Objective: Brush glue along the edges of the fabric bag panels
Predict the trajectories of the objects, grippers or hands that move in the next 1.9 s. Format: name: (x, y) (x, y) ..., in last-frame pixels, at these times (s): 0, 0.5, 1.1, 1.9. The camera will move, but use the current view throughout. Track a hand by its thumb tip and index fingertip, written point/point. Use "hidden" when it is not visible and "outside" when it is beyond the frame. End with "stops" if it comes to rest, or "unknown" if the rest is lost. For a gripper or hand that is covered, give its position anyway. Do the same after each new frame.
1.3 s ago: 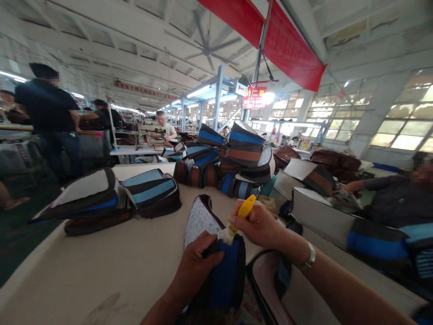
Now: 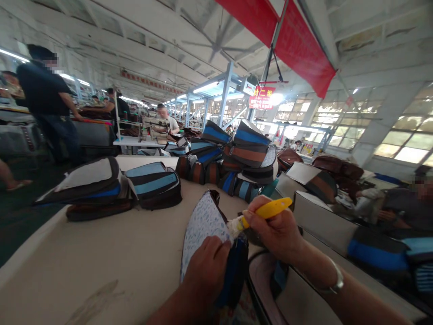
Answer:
yellow-handled glue brush: (258, 215) (253, 220) (251, 219) (224, 207)
floral and royal-blue panel stack: (211, 242) (214, 240) (198, 246) (200, 256)
left hand: (226, 252)/(231, 246) (231, 255)/(235, 253) (173, 238)/(168, 240) (198, 241)/(202, 238)
right hand: (247, 212)/(251, 220) (238, 224)/(244, 231) (249, 209)/(249, 209) (217, 198)/(222, 208)

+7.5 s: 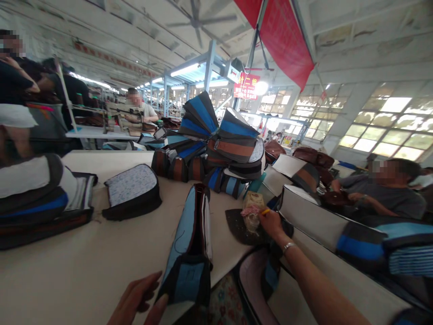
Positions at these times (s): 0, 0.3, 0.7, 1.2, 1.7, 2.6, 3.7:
yellow-handled glue brush: (265, 213) (263, 214) (258, 216) (264, 221) (258, 231) (254, 226) (252, 245)
light-blue and brown striped panel stack: (191, 246) (193, 245) (201, 238) (203, 238) (202, 239) (203, 238) (177, 247)

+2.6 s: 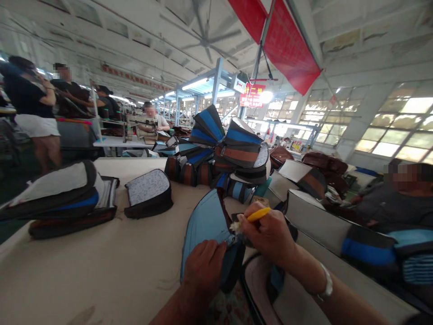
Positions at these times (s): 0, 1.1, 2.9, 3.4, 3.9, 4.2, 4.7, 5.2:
yellow-handled glue brush: (252, 218) (249, 231) hidden hidden (277, 238) (251, 235) (223, 216) (238, 244)
light-blue and brown striped panel stack: (211, 237) (187, 243) (202, 238) (176, 229) (177, 248) (178, 242) (186, 251) (186, 253)
left hand: (221, 252)/(227, 248) (152, 266)/(150, 263) (182, 287)/(187, 266) (145, 211)/(144, 210) (172, 313)/(165, 266) (195, 265)/(196, 260) (196, 268)/(193, 283) (193, 265)/(191, 274)

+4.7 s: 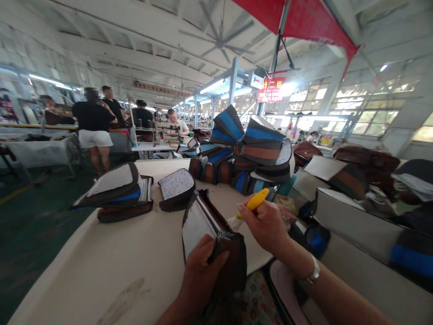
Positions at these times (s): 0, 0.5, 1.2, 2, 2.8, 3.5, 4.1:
yellow-handled glue brush: (249, 207) (265, 231) (287, 258) (279, 254) (281, 255) (280, 238) (265, 237)
light-blue and brown striped panel stack: (212, 240) (212, 241) (216, 246) (215, 241) (216, 245) (222, 259) (226, 260)
left hand: (226, 252)/(223, 264) (223, 248)/(222, 256) (231, 255)/(228, 264) (243, 270)/(245, 273) (243, 279)/(241, 289) (193, 243)/(186, 245) (211, 255)/(215, 248)
right hand: (238, 207)/(242, 215) (249, 228)/(253, 232) (261, 248)/(261, 247) (269, 254)/(273, 261) (264, 258)/(271, 269) (274, 227)/(273, 231) (258, 227)/(263, 238)

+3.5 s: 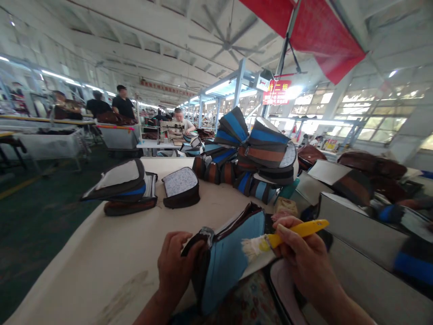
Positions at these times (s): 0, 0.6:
yellow-handled glue brush: (286, 236) (271, 234)
left hand: (199, 237)/(191, 239) (217, 250)/(221, 244)
right hand: (279, 225)/(278, 230) (265, 224)/(269, 235)

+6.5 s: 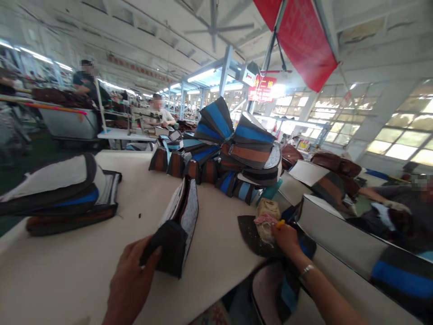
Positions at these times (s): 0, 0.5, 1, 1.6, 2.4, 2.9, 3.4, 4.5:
yellow-handled glue brush: (279, 224) (266, 211) (249, 222) (265, 227) (243, 228) (231, 233) (263, 251) (230, 235)
floral and black panel stack: (176, 227) (193, 234) (195, 238) (195, 238) (198, 239) (197, 239) (169, 255) (180, 278)
left hand: (159, 247)/(157, 237) (190, 256)/(197, 235) (197, 259)/(203, 236) (199, 252)/(200, 232) (215, 266)/(222, 259) (213, 268)/(219, 260) outside (144, 295)/(149, 284)
right hand: (270, 227)/(274, 226) (262, 205)/(258, 219) (237, 218)/(239, 224) (252, 222)/(250, 227) (233, 228)/(239, 239) (226, 231)/(232, 240) (246, 243)/(247, 251) (195, 231)/(195, 248)

